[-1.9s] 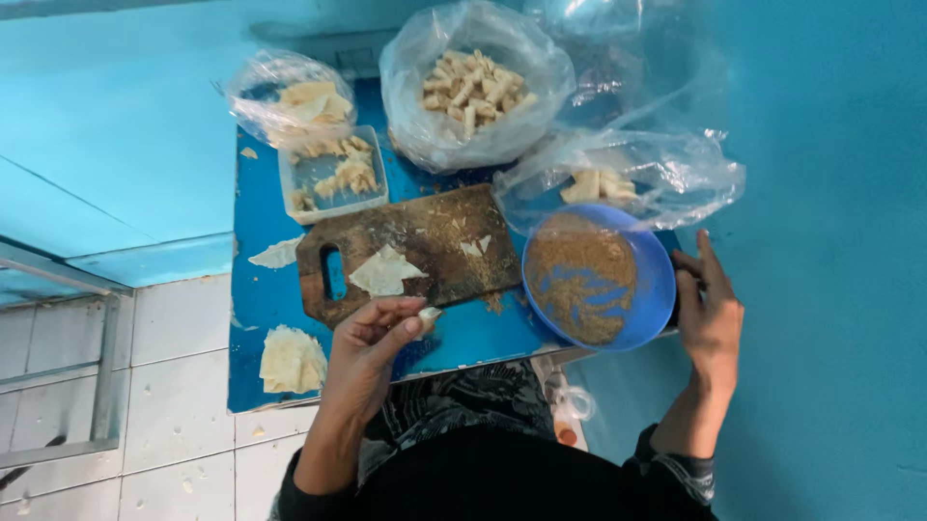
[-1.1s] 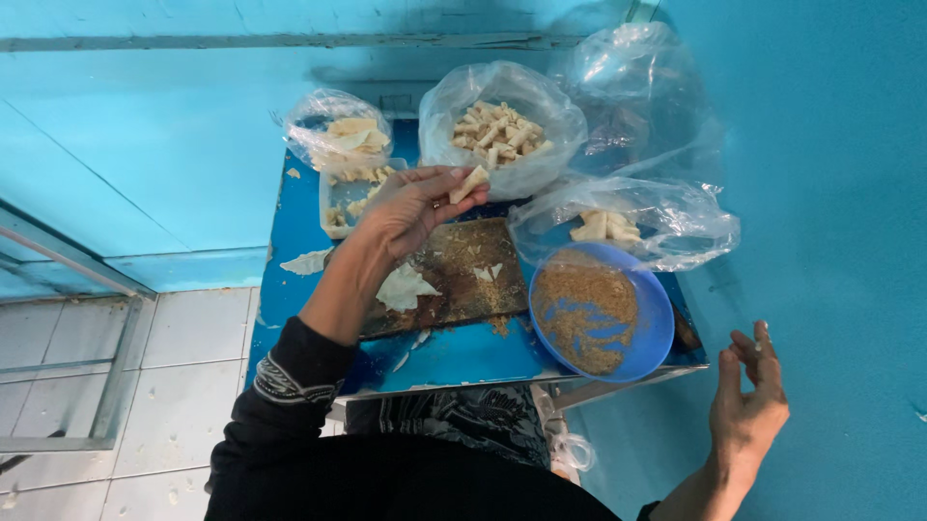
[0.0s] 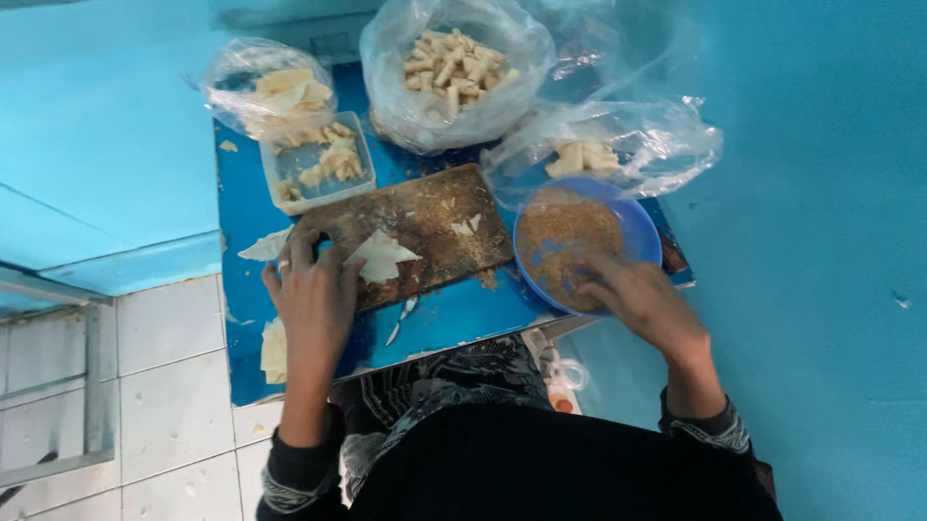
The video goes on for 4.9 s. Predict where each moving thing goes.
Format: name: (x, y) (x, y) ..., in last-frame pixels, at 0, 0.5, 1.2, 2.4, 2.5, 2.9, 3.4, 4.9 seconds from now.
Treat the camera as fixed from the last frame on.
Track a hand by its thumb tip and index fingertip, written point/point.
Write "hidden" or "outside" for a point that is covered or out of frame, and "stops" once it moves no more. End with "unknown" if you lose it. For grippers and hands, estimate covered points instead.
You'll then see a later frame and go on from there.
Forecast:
pastry wrapper for a small roll: (381, 256) (381, 256) (328, 262) (379, 227) (382, 226) (373, 220) (361, 213) (361, 212)
left hand: (357, 261)/(336, 258) (340, 262)/(325, 258) (247, 290)/(233, 292) (333, 228)/(328, 220) (333, 227)/(330, 210) (323, 232)/(311, 212) (298, 232)/(290, 220) (298, 232)/(294, 213)
right hand: (583, 287)/(574, 248) (535, 269)/(539, 258) (250, 295)/(239, 280) (372, 226)/(369, 218) (375, 225)/(371, 218) (345, 217)/(342, 213) (319, 246)/(312, 224) (319, 225)/(319, 218)

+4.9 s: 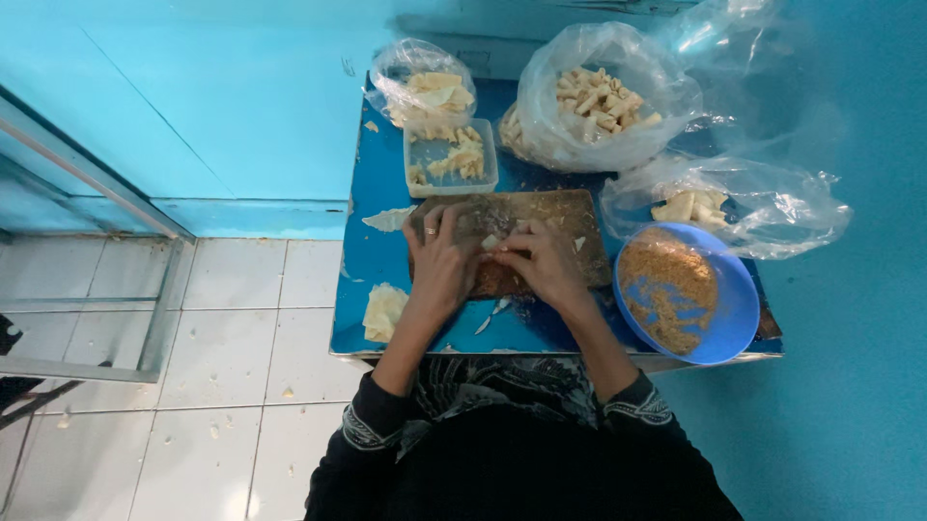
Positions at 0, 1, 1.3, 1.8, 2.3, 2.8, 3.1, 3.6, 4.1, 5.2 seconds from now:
pastry wrapper for a small roll: (491, 243) (484, 242) (483, 252) (451, 238) hidden hidden hidden hidden hidden hidden
stack of pale pastry wrappers: (385, 313) (385, 313) (385, 313) (385, 313) (385, 313) (406, 286) (559, 210) (535, 228) (557, 219) (536, 225)
left hand: (478, 259)/(481, 241) (429, 260)/(432, 232) (360, 307)/(349, 294) (345, 318)/(338, 302) (344, 283)/(342, 270) (358, 271)/(358, 261) (368, 251)/(356, 233) (537, 218)/(537, 218) (556, 218)/(563, 227) (546, 220)/(529, 191)
right hand: (499, 258)/(498, 251) (488, 229)/(493, 221) (488, 242)/(494, 234) (447, 246)/(457, 224) (436, 218)/(432, 195) (410, 268)/(412, 255) (563, 197)/(575, 179) (581, 217)/(596, 178) (599, 212)/(588, 210) (564, 221)/(570, 197)

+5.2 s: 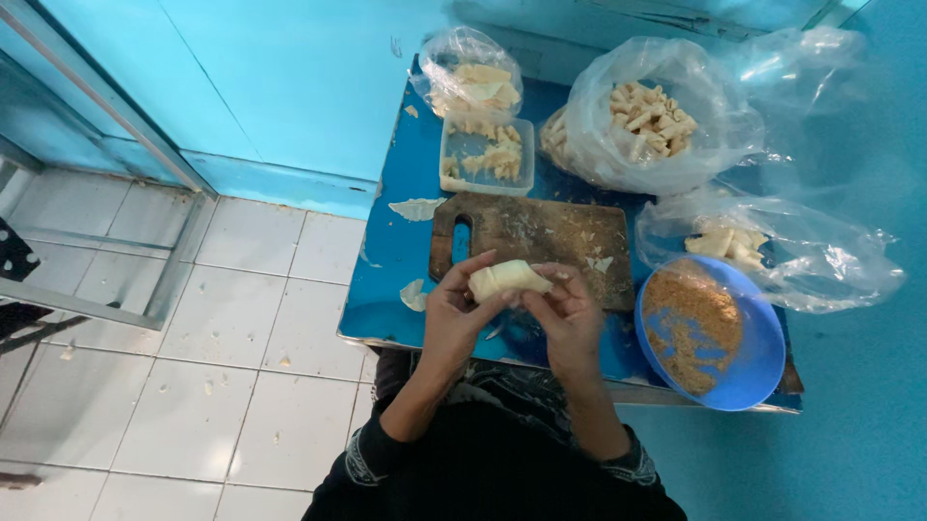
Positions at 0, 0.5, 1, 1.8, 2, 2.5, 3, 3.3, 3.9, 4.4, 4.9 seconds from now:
stack of pale pastry wrappers: (508, 281) (521, 267) (490, 262) (456, 283) (430, 280) (430, 283) (463, 276) (461, 273) (433, 283) (423, 283) (449, 288)
thin pastry wrapper sheet: hidden hidden hidden (534, 276) (543, 253) (504, 247) stops
thin pastry wrapper sheet: hidden hidden hidden hidden hidden hidden hidden hidden (523, 241) (479, 252) (491, 261)
left hand: (505, 293)/(495, 257) (491, 278)/(488, 242) (472, 260)/(469, 236) (422, 260)/(423, 240) (391, 256)/(394, 241) (395, 260)/(400, 246) (445, 270)/(437, 238) (446, 274)/(439, 244) (395, 267)/(394, 247) (386, 268)/(382, 246) (423, 280)/(420, 254)
right hand: (527, 294)/(538, 270) (530, 276)/(546, 251) (491, 271)/(492, 246) (539, 258)/(528, 250) (549, 226)/(546, 221) (506, 234)/(505, 215) (480, 270)/(471, 262) (463, 280)/(465, 264) (528, 239)/(528, 235) (479, 271)/(478, 259) (445, 310)/(451, 282)

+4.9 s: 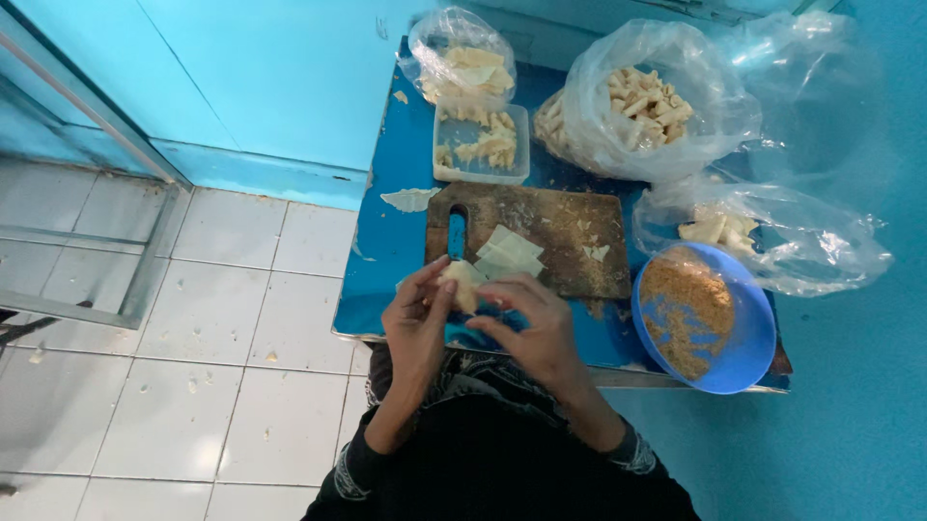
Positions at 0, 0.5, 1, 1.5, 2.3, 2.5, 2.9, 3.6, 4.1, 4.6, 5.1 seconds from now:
stack of pale pastry wrappers: (461, 285) (473, 288) (435, 290) (399, 284) stops
pastry wrapper for a small roll: hidden (494, 294) (569, 257) (515, 259) (497, 258) stops
clear square plastic container: (481, 143) (481, 143) (481, 143) (481, 143) (481, 143) (459, 136) (462, 136) (462, 136) (464, 134) (464, 136) (483, 124)
left hand: (449, 284)/(444, 257) (482, 297)/(470, 266) (428, 287)/(423, 261) (477, 281)/(479, 260) (492, 296)/(476, 265) (490, 297)/(473, 268) (481, 307)/(464, 275) (507, 290)/(495, 261) (506, 297)/(496, 272) (501, 299)/(491, 274) (500, 285)/(491, 260)
right hand: (478, 315)/(484, 287) (512, 293)/(507, 288) (592, 255)/(592, 249) (511, 291)/(515, 273) (440, 179)/(439, 167) (438, 178)/(445, 163) (495, 221)/(476, 206) (556, 208)/(515, 172) (504, 172)/(498, 168) (482, 174)/(485, 161) (520, 238)/(483, 214)

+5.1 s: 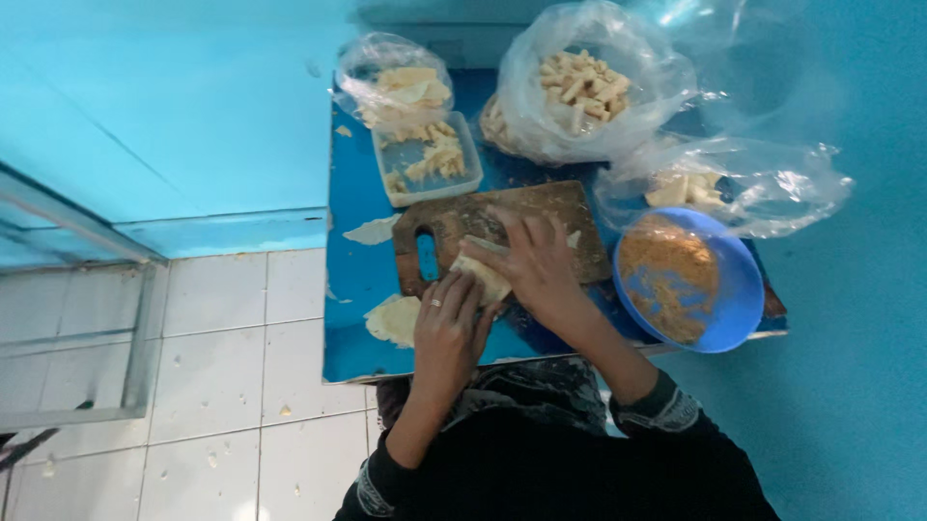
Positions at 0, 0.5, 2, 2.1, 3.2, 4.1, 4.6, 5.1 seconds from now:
pastry wrapper for a small roll: (482, 272) (637, 222) (637, 222) (637, 222) (697, 146) (680, 170) (663, 177) (646, 181)
left hand: (493, 306)/(478, 284) (522, 293)/(514, 274) (536, 265)/(520, 262) (538, 264)/(525, 262) (582, 223)/(581, 210) (577, 232)/(567, 233) (567, 230)/(561, 228) (572, 247)/(563, 226)
right hand: (503, 254)/(461, 240) (682, 267)/(676, 229) (649, 252)/(656, 241) (611, 253)/(617, 239) (622, 217)/(617, 206) (593, 241)/(593, 225) (589, 238)/(586, 225) (586, 239)/(576, 224)

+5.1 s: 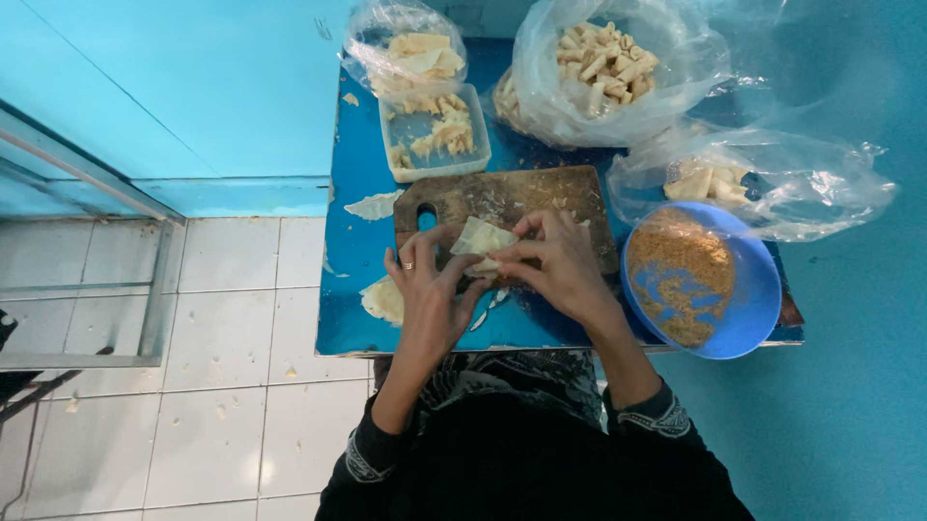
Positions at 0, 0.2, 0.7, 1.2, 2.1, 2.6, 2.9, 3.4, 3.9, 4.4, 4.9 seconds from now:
pastry wrapper for a small roll: (484, 262) (485, 255) (484, 256) (479, 252) (470, 233) (465, 222) (502, 235) (540, 323) (539, 334) (557, 358) (561, 359)
dark-handled knife: hidden hidden hidden hidden hidden hidden hidden hidden (878, 366) (878, 354) outside
left hand: (484, 282)/(475, 263) (481, 268)/(474, 264) (477, 273)/(473, 269) (470, 261)/(463, 248) (464, 271)/(440, 245) (465, 291)/(433, 268) (479, 293)/(454, 284) (541, 330)/(533, 324) (539, 347)/(531, 336) (553, 374)/(551, 364) (559, 373)/(556, 365)
right hand: (502, 274)/(496, 258) (497, 265)/(500, 255) (494, 267)/(500, 258) (487, 261)/(495, 254) (453, 229)/(466, 212) (474, 230)/(479, 218) (513, 250)/(520, 230) (600, 375)/(628, 349) (880, 376)/(903, 345) (891, 369)/(894, 341) outside

